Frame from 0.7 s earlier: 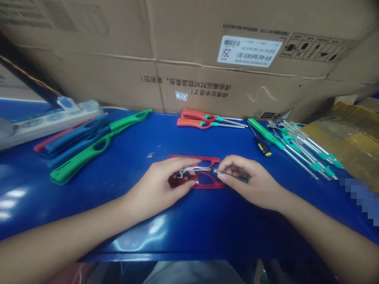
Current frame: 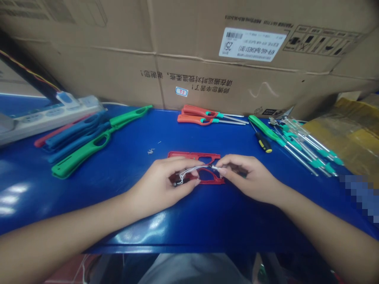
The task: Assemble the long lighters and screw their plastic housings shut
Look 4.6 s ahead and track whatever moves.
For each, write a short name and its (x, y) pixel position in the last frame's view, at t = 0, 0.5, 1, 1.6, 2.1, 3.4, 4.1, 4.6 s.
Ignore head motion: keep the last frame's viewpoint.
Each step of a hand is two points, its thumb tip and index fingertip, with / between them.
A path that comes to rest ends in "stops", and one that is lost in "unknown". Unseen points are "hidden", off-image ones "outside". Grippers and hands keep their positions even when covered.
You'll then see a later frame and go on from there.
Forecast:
metal lighter nozzle tube with wires: (213, 168) (212, 175) (210, 180) (210, 180) (211, 179) (212, 184) (224, 180) (232, 172)
left hand: (198, 180)/(206, 167) (201, 180)/(206, 174) (202, 180)/(205, 181) (202, 183)/(206, 178) (201, 183)/(207, 179) (204, 188)/(209, 186) (206, 192)/(212, 166) (197, 169)/(210, 170)
right hand: (217, 169)/(216, 173) (218, 179)/(215, 177) (216, 183)/(209, 182) (218, 184)/(210, 183) (217, 183)/(212, 178) (217, 188)/(210, 182) (219, 183)/(225, 185) (228, 175)/(234, 174)

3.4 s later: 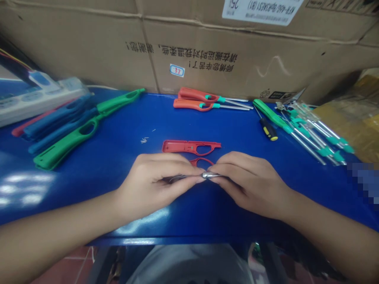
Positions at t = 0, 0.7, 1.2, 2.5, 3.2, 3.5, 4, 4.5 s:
red lighter housing half: (198, 162) (198, 162) (197, 162) (191, 168) (192, 167) (192, 168) (192, 175) (193, 173)
metal lighter nozzle tube with wires: (210, 175) (224, 171) (234, 162) (215, 164) (219, 165) (219, 167) (220, 174) (220, 173)
left hand: (201, 180)/(207, 178) (204, 185)/(211, 155) (193, 159)/(208, 160) (188, 163)/(194, 160) (190, 171)/(197, 163) (191, 171)/(198, 163) (199, 180)/(204, 171) (197, 179)/(198, 173)
right hand: (216, 179)/(209, 173) (218, 174)/(226, 177) (229, 165)/(235, 164) (223, 164)/(207, 160) (227, 165)/(219, 168) (229, 171)/(222, 174) (214, 176)/(215, 178) (214, 175)/(217, 177)

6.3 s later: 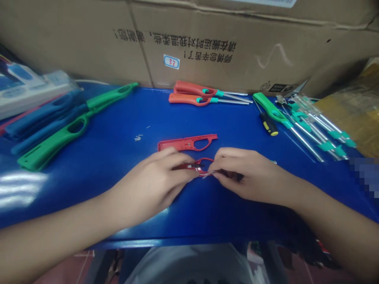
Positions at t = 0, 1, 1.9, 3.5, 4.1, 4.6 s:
red lighter housing half: (192, 168) (196, 170) (201, 168) (193, 164) stops
metal lighter nozzle tube with wires: (212, 174) (214, 175) (216, 171) (239, 166) stops
small teal plastic trigger: hidden hidden hidden (310, 109) (234, 146) (236, 136)
left hand: (191, 179)/(204, 176) (191, 179)/(202, 175) (183, 180)/(203, 171) (182, 174)/(204, 170) stops
right hand: (218, 174)/(210, 178) (222, 182)/(210, 181) (213, 164)/(209, 171) (298, 114)/(302, 111) (233, 152)/(224, 145) (237, 140)/(226, 128)

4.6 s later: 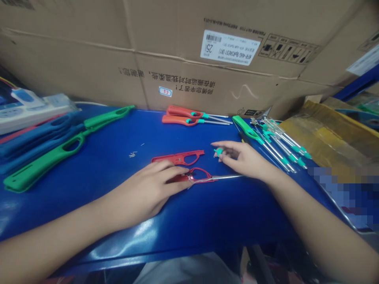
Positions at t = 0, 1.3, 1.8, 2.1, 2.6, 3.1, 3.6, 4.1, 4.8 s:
metal lighter nozzle tube with wires: (221, 177) (221, 177) (221, 177) hidden hidden hidden hidden hidden (213, 181)
small teal plastic trigger: (219, 152) (210, 160) (199, 176) (197, 178) stops
left hand: (173, 188)/(195, 183) (171, 190)/(195, 183) (174, 193)/(197, 187) (174, 193)/(199, 186) (170, 193)/(200, 186) (168, 196)/(197, 188) (178, 190)/(192, 180) stops
right hand: (220, 155)/(211, 145) (217, 163)/(217, 162) (208, 175)/(207, 180) (206, 180)/(206, 184) (205, 181)/(206, 186) (205, 183)/(202, 187) (204, 182)/(204, 186) (207, 185)/(204, 187) (199, 184)/(194, 180)

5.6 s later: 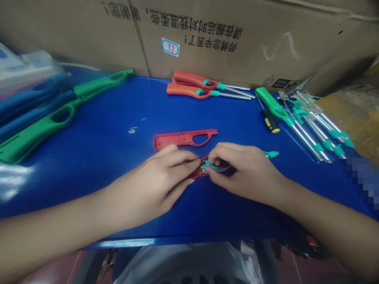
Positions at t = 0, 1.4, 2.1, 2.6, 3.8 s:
right hand: (212, 167)/(213, 167) (217, 171)/(219, 172) (220, 172)/(224, 173) (222, 165)/(221, 169) (221, 171)/(222, 173)

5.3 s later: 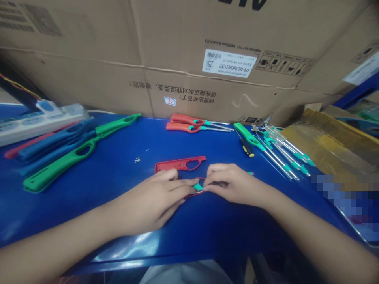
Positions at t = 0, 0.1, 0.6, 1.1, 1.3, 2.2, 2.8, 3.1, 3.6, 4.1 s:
red lighter housing half: (191, 193) (190, 193) (185, 188) (186, 192) (182, 191) (185, 186) stops
left hand: (185, 199)/(200, 194) (184, 199)/(199, 194) (180, 204)/(199, 193) (183, 191)/(194, 186) (184, 197)/(191, 184) (181, 192)/(189, 183) (181, 193)/(188, 183) (179, 193)/(187, 183) (179, 192)/(188, 185) (180, 195)/(188, 183)
right hand: (204, 189)/(204, 192) (204, 189)/(204, 192) (205, 188)/(204, 192) (205, 189)/(204, 192) (206, 189)/(204, 192) (212, 180)/(202, 176) (233, 149)/(225, 145) (230, 150)/(228, 143) (231, 148)/(228, 139) (271, 137)/(271, 135)

